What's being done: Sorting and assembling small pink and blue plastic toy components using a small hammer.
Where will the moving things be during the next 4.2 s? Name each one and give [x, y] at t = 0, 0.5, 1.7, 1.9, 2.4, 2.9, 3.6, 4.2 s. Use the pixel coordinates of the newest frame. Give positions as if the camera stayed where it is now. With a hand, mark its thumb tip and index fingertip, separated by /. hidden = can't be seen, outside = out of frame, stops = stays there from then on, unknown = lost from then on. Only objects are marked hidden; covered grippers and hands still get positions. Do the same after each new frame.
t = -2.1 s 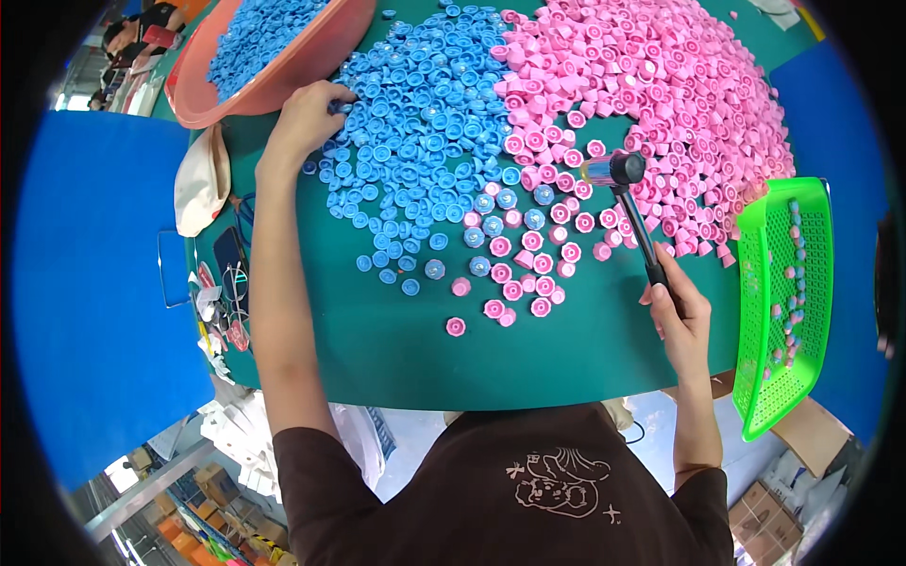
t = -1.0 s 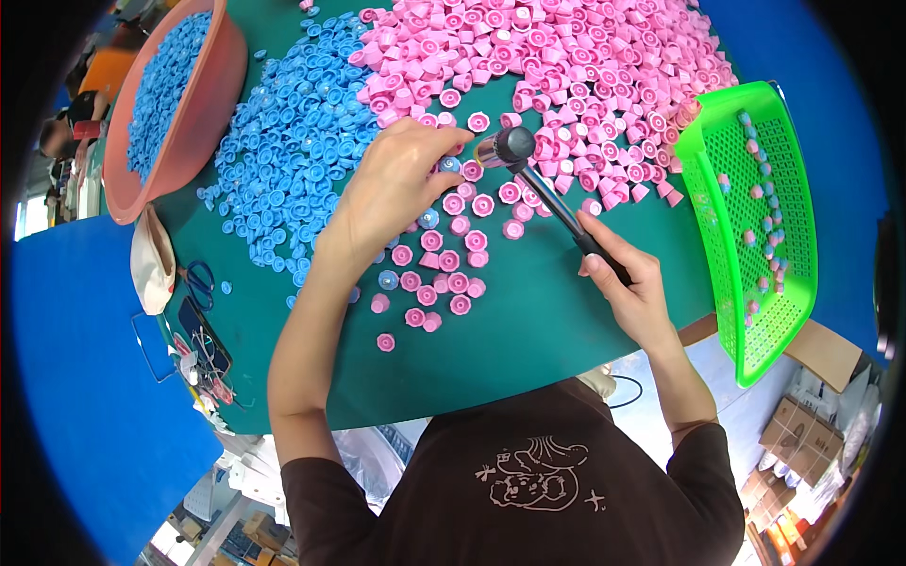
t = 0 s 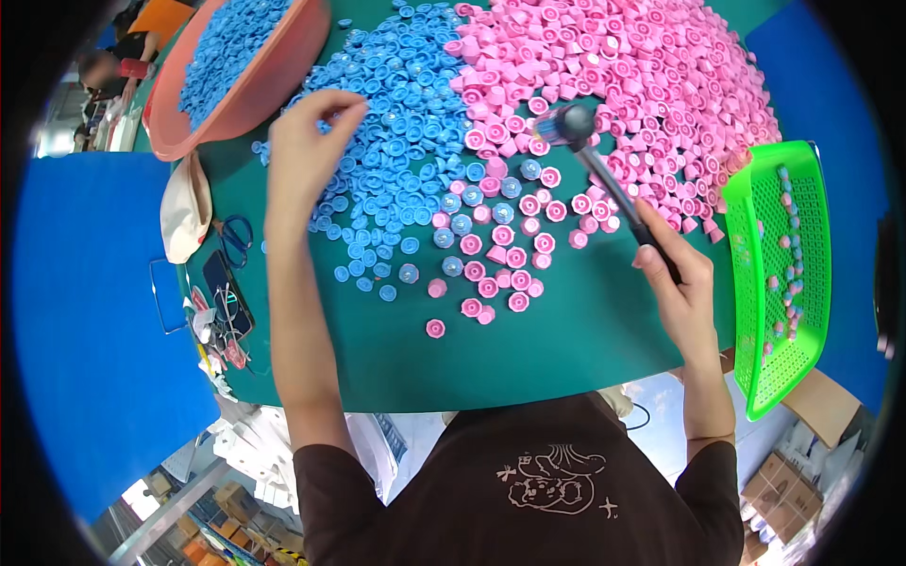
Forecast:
small black-handled hammer: [614, 191] [625, 206] [624, 202] [620, 201] [606, 175] [627, 182] [649, 183] [616, 165]
left hand: [363, 110]/[358, 103] [379, 118]/[380, 106] [527, 154]/[534, 110] [527, 155]/[534, 113] [360, 93]/[353, 83] [390, 142]/[391, 121] [551, 145]/[556, 112] [391, 86]/[385, 79]
right hand: [637, 250]/[636, 205] [643, 261]/[645, 216] [643, 259]/[646, 216] [639, 256]/[642, 213] [637, 229]/[631, 181] [648, 240]/[650, 194] [663, 236]/[665, 194] [649, 224]/[646, 181]

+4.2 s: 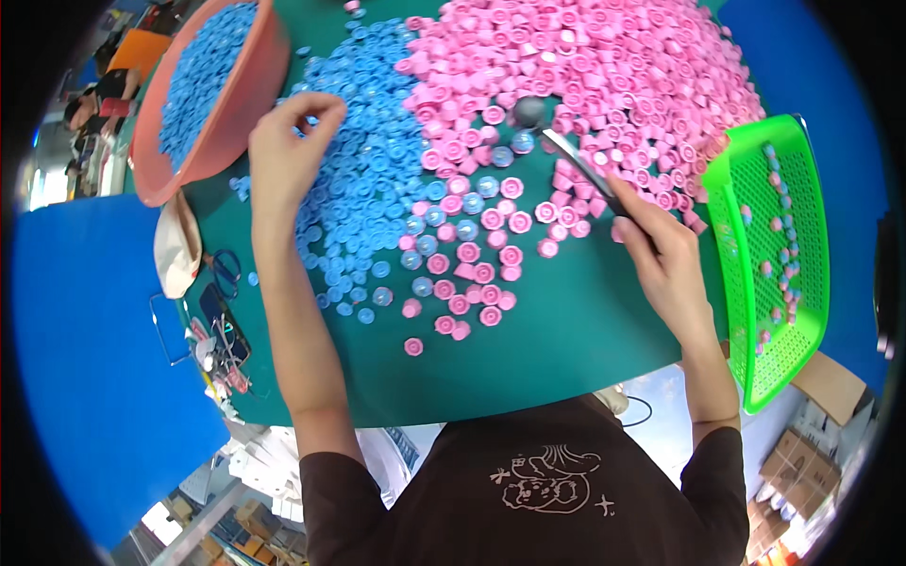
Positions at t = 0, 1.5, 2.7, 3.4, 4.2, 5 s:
small black-handled hammer: [583, 167] [597, 211] [584, 201] [582, 217] [625, 244] [625, 228]
left hand: [348, 114]/[343, 107] [507, 196]/[502, 175] [422, 145]/[417, 134] [425, 158]/[408, 141] [537, 226]/[556, 186] [383, 169]/[378, 160]
right hand: [623, 226]/[616, 181] [626, 266]/[625, 220] [618, 261]/[613, 213] [616, 275]/[606, 228] [644, 297]/[646, 255] [648, 293]/[650, 249]

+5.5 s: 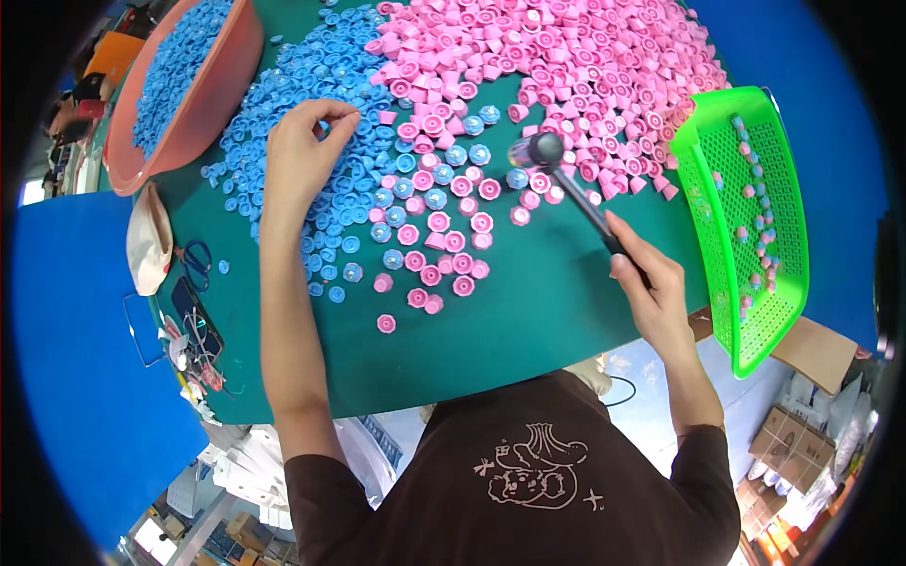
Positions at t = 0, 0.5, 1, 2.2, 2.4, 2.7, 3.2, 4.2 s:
small black-handled hammer: [586, 207] [591, 200] [579, 201] [572, 221] [552, 221] [582, 174] [581, 206] [556, 223]
blue plastic cap: hidden hidden [433, 156] [442, 172] [444, 174] [444, 174] [444, 174] hidden
blue plastic cap: hidden hidden hidden hidden hidden hidden [363, 102] [464, 185]
left hand: [353, 121]/[348, 116] [370, 102]/[363, 86] [435, 167]/[428, 139] [463, 197]/[458, 168] [351, 136]/[343, 122] [356, 100]/[351, 92] [374, 121]/[360, 107] [396, 167]/[388, 140]
right hand: [613, 258]/[607, 216] [615, 255]/[612, 213] [608, 254]/[604, 210] [604, 277]/[599, 229] [597, 264]/[585, 220] [610, 241]/[606, 195] [603, 257]/[601, 213] [584, 274]/[576, 223]

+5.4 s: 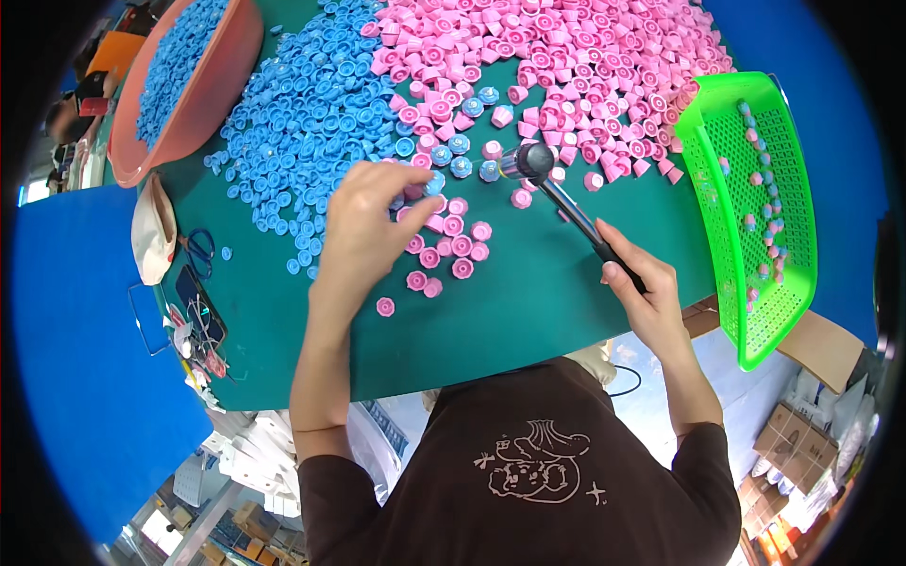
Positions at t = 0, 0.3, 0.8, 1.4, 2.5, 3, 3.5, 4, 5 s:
small black-handled hammer: [576, 214] [550, 226] [517, 238] [664, 218] [651, 229] stops
blue plastic cap: [433, 183] [435, 204] [438, 200] stops
yellowish adhesive bandage: hidden hidden hidden hidden [548, 302] [530, 317] [529, 381] [179, 387] hidden
left hand: [434, 196]/[423, 171] [441, 218]/[426, 197] [399, 214]/[385, 190] [378, 325]/[351, 301] [526, 326]/[512, 314] [509, 309]/[511, 306] [515, 406]/[506, 409] [172, 386]/[174, 380] [164, 351]/[162, 349]
right hand: [602, 266]/[599, 222] [583, 277]/[576, 234] [561, 285]/[545, 237] [668, 265]/[679, 230] [675, 237]/[585, 192] [667, 291]/[582, 216] [650, 206]/[581, 258] [519, 316]/[513, 315] [530, 254]/[527, 236]

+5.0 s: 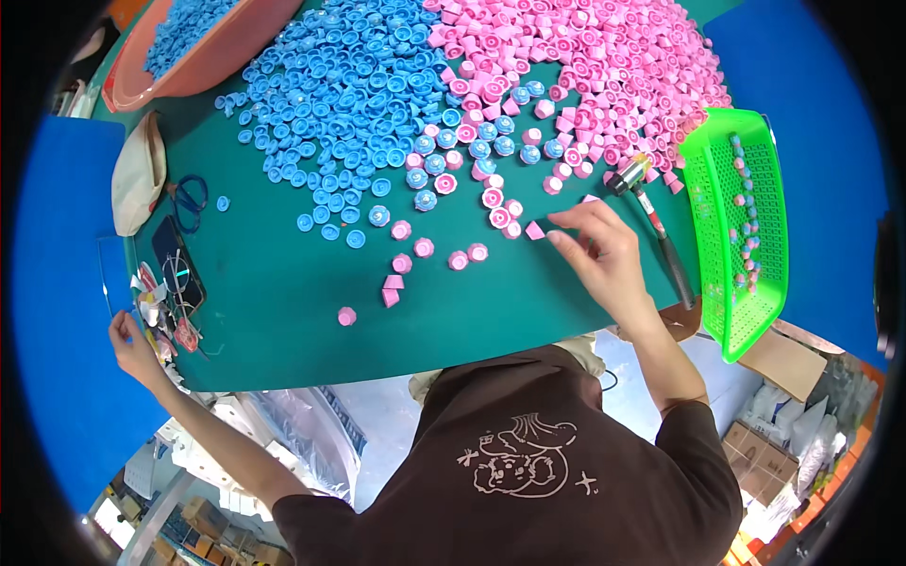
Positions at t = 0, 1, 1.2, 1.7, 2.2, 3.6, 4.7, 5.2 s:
small black-handled hammer: [658, 229] [656, 230] [658, 224] [600, 226] [579, 245] [581, 227] [555, 232] [542, 210]
blue plastic cap: hidden [415, 203] [442, 232] [498, 294] [497, 218] stops
blue plastic cap: hidden hidden hidden hidden hidden [387, 171] [444, 183] [447, 181]
left hand: [128, 312]/[125, 310] [415, 229]/[420, 209] [485, 305]/[503, 285] [491, 301]/[492, 280] [494, 235]/[494, 205] [395, 186]/[383, 169] [450, 195]/[438, 175] [389, 183]/[372, 159]
right hand: [557, 237]/[555, 220] [654, 253]/[665, 229] [658, 247]/[661, 230] [617, 275]/[608, 245] [602, 290]/[599, 254] [604, 273]/[597, 233] [584, 274]/[577, 234] [572, 256]/[561, 209]

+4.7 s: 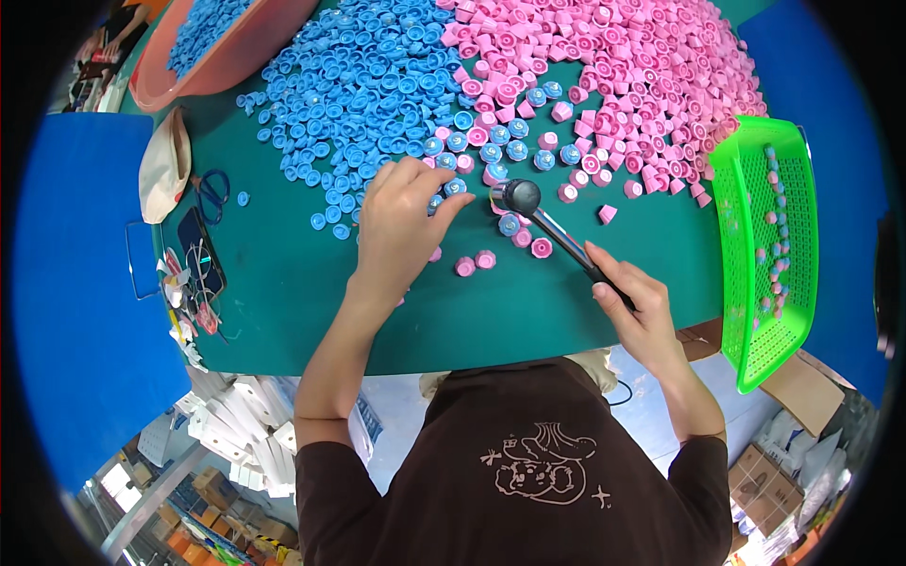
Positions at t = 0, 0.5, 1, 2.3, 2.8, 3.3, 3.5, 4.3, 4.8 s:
small black-handled hammer: [566, 242] [550, 220] [574, 184] [597, 242] [560, 243] [639, 202] [647, 200] [650, 210] [653, 218]
blue plastic cap: hidden hidden hidden hidden hidden hidden hidden [338, 200] [582, 164]
left hand: [461, 199]/[448, 179] [395, 187]/[377, 164] [360, 160]/[353, 151] [491, 221]/[505, 194] [370, 165]/[363, 144] [370, 214]/[361, 198] [364, 214]/[353, 201] [340, 209]/[330, 195] [577, 180]/[574, 152]
right hand: [594, 289]/[589, 245] [579, 269]/[569, 220] [601, 245]/[595, 197] [617, 292]/[618, 250] [602, 292]/[591, 250] [646, 259]/[649, 217] [653, 256]/[655, 216] [662, 260]/[665, 223] [663, 267]/[668, 228]

